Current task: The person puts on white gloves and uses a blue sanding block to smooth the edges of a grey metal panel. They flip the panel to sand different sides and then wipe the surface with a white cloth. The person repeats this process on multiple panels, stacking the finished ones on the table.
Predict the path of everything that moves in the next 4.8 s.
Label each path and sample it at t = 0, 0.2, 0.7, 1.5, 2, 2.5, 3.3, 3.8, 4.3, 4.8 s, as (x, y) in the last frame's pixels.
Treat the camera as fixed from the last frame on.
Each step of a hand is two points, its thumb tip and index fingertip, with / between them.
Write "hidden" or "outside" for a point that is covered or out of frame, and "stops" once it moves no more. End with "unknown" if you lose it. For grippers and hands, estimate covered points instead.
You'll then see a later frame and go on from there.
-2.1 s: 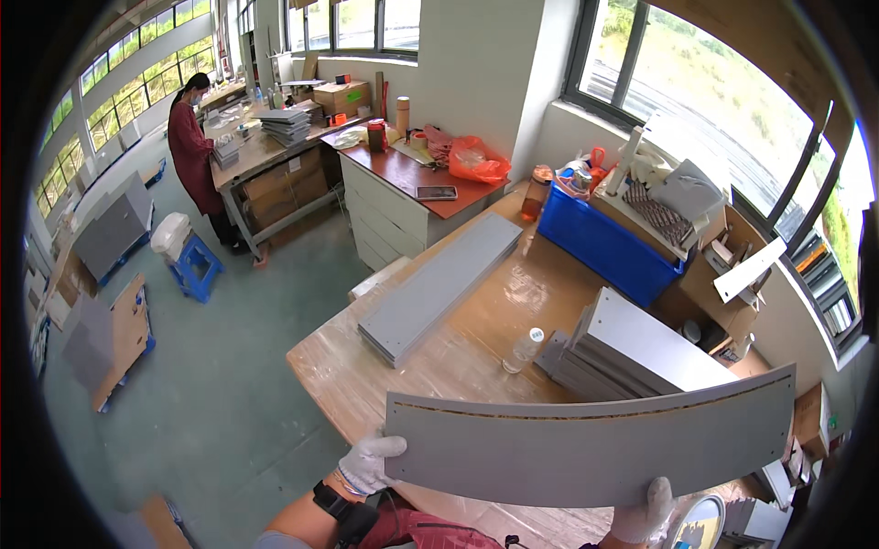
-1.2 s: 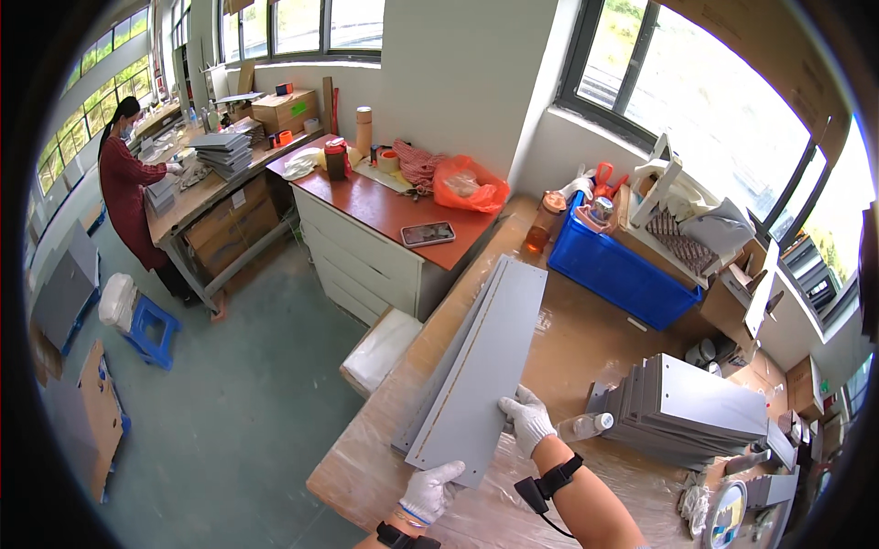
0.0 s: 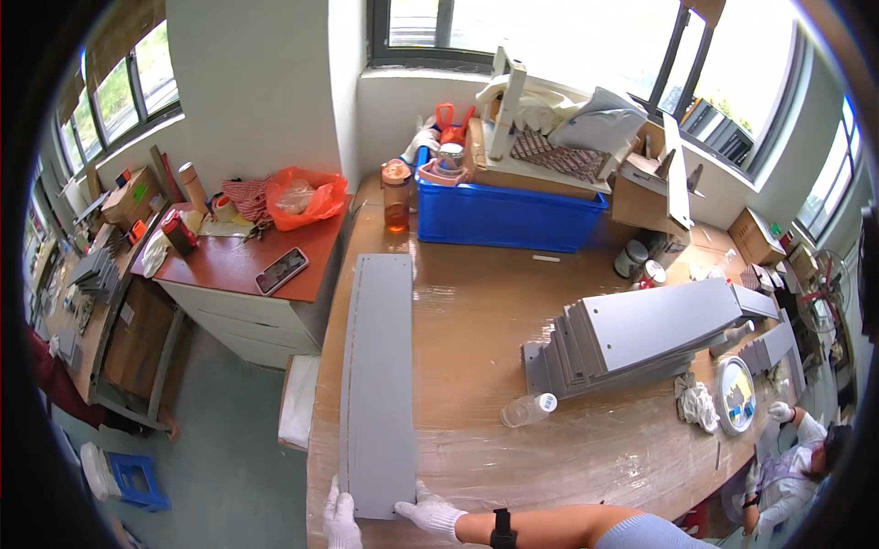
grey panel: (662, 321) (662, 321) (662, 321) (678, 330) (668, 318) (671, 305) (642, 455) (650, 518) (635, 513) (616, 513)
white cloth: (695, 402) (695, 402) (695, 402) (695, 402) (695, 402) hidden hidden (682, 398) (676, 500) (677, 448)
left hand: (345, 497)/(335, 478) (329, 492)/(328, 477) (556, 398)/(550, 346) (592, 400)/(570, 365) (591, 360)/(550, 333) (592, 328)/(553, 317) (573, 526)/(553, 501) outside outside/(522, 537) outside
right hand: (393, 504)/(415, 481) (379, 506)/(399, 483) (527, 476)/(508, 465) (666, 354)/(649, 357) (654, 333)/(632, 337) (663, 318)/(646, 340) (679, 444)/(673, 444) (674, 413)/(673, 404) (671, 526)/(670, 498) (679, 441)/(682, 429)

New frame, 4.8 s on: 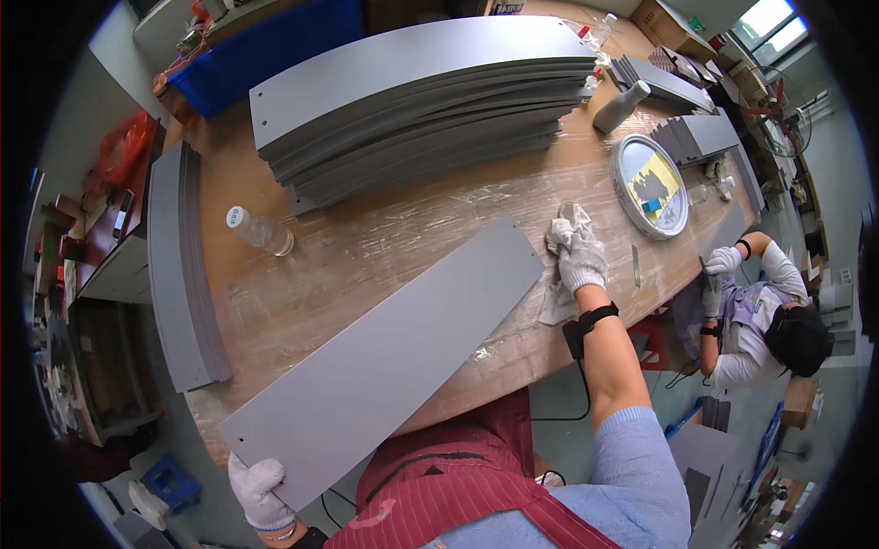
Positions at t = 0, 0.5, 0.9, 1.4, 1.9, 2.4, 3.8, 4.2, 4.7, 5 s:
grey panel: (391, 360) (370, 382) (385, 361) (394, 357) (392, 366) (391, 372) (391, 375) (387, 377) stops
white cloth: (563, 254) (390, 321) (563, 204) (575, 217) stops
thin metal scraper blade: (636, 266) (636, 266) (636, 266) (623, 255) (507, 284) (476, 280) (472, 310) (413, 342) (419, 325) (407, 340)
left hand: (267, 470)/(252, 426) (244, 470)/(233, 423) (214, 460)/(215, 421) (224, 456)/(221, 408) (238, 464)/(227, 408) (242, 460)/(234, 406) (246, 463)/(235, 406) (246, 462)/(231, 407) (253, 463)/(239, 413) (254, 459)/(241, 409)
right hand: (564, 244)/(567, 227) (392, 349)/(375, 303) (562, 211)/(573, 188) (624, 264)/(628, 261) (515, 293)/(512, 278) (477, 291)/(476, 277) (474, 324)/(472, 310) (430, 349)/(424, 334) (426, 333)/(420, 314) (420, 353)/(412, 335)

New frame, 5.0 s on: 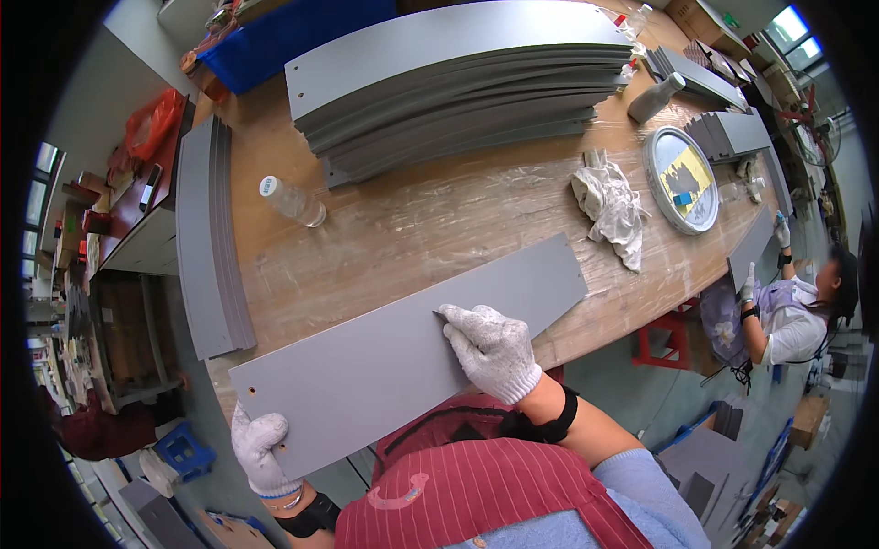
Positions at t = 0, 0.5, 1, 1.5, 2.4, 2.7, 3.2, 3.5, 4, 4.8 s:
grey panel: (412, 353) (417, 349) (418, 346) (418, 347) (420, 346) (419, 346) (421, 346) (414, 354) (398, 354) (390, 329)
thin metal scraper blade: (439, 314) (511, 280) (500, 293) (513, 284) (508, 290) (507, 290) (513, 285) (511, 280) (384, 325) (307, 412)
left hand: (272, 426)/(263, 375) (273, 424)/(265, 372) (273, 423)/(267, 370) (274, 425)/(267, 370) (275, 426)/(266, 370) (273, 423)/(266, 370) (278, 424)/(268, 369) (270, 401)/(279, 366) (239, 388)/(275, 359) (244, 366)/(298, 319)
right hand: (451, 328)/(444, 309) (514, 289)/(512, 277) (506, 308)/(504, 294) (518, 298)/(516, 284) (517, 303)/(513, 289) (518, 303)/(514, 287) (520, 298)/(517, 285) (517, 292)/(514, 279) (406, 341)/(387, 325) (334, 412)/(300, 400)

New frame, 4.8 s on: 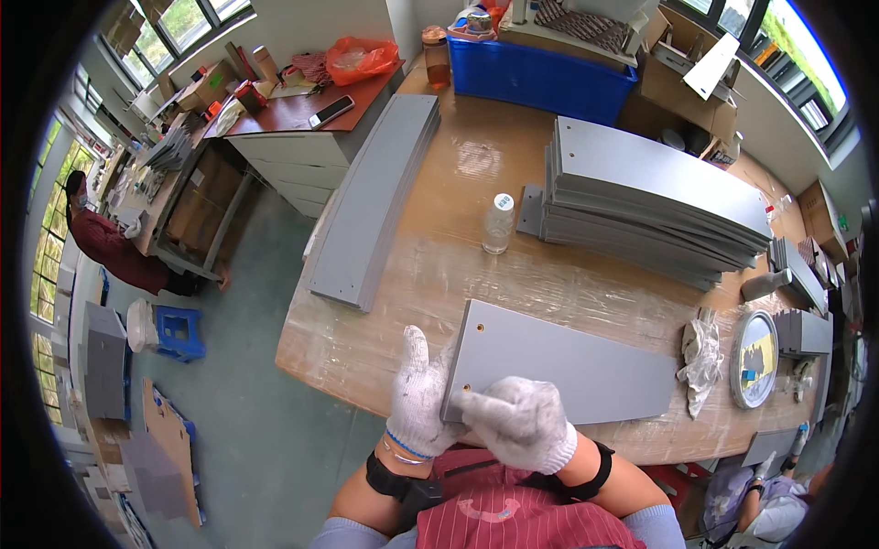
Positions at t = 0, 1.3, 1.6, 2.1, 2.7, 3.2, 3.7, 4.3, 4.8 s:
grey panel: (570, 371) (559, 362) (556, 358) (557, 357) (558, 356) (571, 364) (531, 362) (473, 354) (473, 348)
thin metal scraper blade: (455, 402) (481, 360) (472, 373) (458, 386) (470, 363) hidden hidden hidden hidden
right hand: (477, 413)/(461, 389) (494, 386)/(482, 368) (490, 383)/(478, 367) (478, 392)/(463, 379) (487, 382)/(472, 369) (505, 309)/(501, 289) (478, 354)/(472, 343) (540, 325)/(537, 312) (552, 328)/(553, 314)

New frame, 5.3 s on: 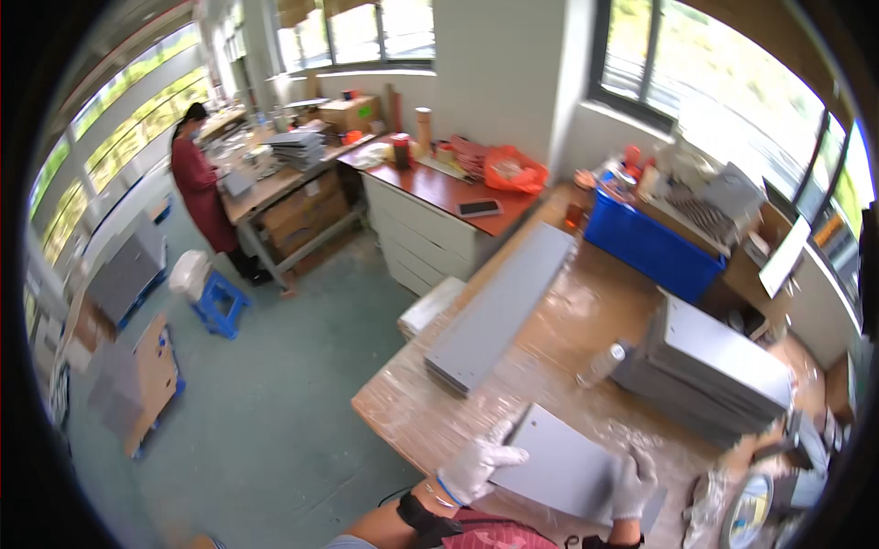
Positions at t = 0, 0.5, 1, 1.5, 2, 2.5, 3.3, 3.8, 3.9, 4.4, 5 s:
grey panel: (577, 469) (581, 488) (578, 489) (557, 442) (557, 432) (594, 488) (662, 509) (672, 512) (673, 511) (663, 528) (578, 474)
thin metal scraper blade: hidden hidden hidden hidden hidden hidden hidden hidden (672, 465) (650, 491) (666, 528)
left hand: (514, 457)/(523, 420) (485, 466)/(495, 410) (515, 475)/(522, 426) (544, 467)/(552, 415) (549, 452)/(544, 403) (532, 445)/(540, 419) (544, 438)/(553, 436) (579, 462)/(588, 445) (580, 462)/(590, 443) (604, 460)/(609, 451) (506, 395)/(509, 398)
right hand: (624, 459)/(627, 450) (642, 489)/(647, 485) (663, 508)/(665, 506) (649, 485)/(650, 483) (612, 481)/(614, 474) (574, 500)/(577, 494) (618, 487)/(625, 472) (653, 468)/(659, 456) (659, 476)/(665, 466) (644, 498)/(645, 489) (661, 530)/(663, 527)

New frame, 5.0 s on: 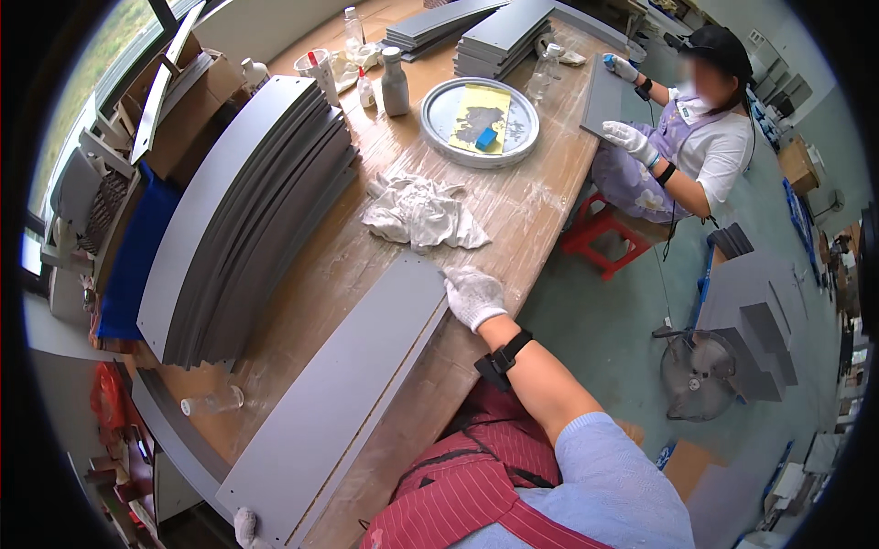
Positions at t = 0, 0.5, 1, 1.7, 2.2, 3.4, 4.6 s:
grey panel: (343, 398) (347, 418) (341, 417) (341, 415) (333, 417) (348, 404) (360, 356)
thin metal scraper blade: (444, 273) (398, 264) (318, 390) (309, 422) (275, 464) hidden (476, 234)
left hand: (245, 516)/(252, 500) (245, 526)/(245, 504) (247, 510)/(241, 481) (257, 501)/(250, 474) (255, 498)/(253, 468) (279, 483)/(269, 457) (234, 404)/(215, 405)
right hand: (442, 285)/(441, 276) (409, 278)/(407, 265) (367, 402)/(343, 390) (361, 419)/(341, 409) (334, 450)/(310, 443) (451, 300)/(454, 287) (428, 190)/(421, 169)

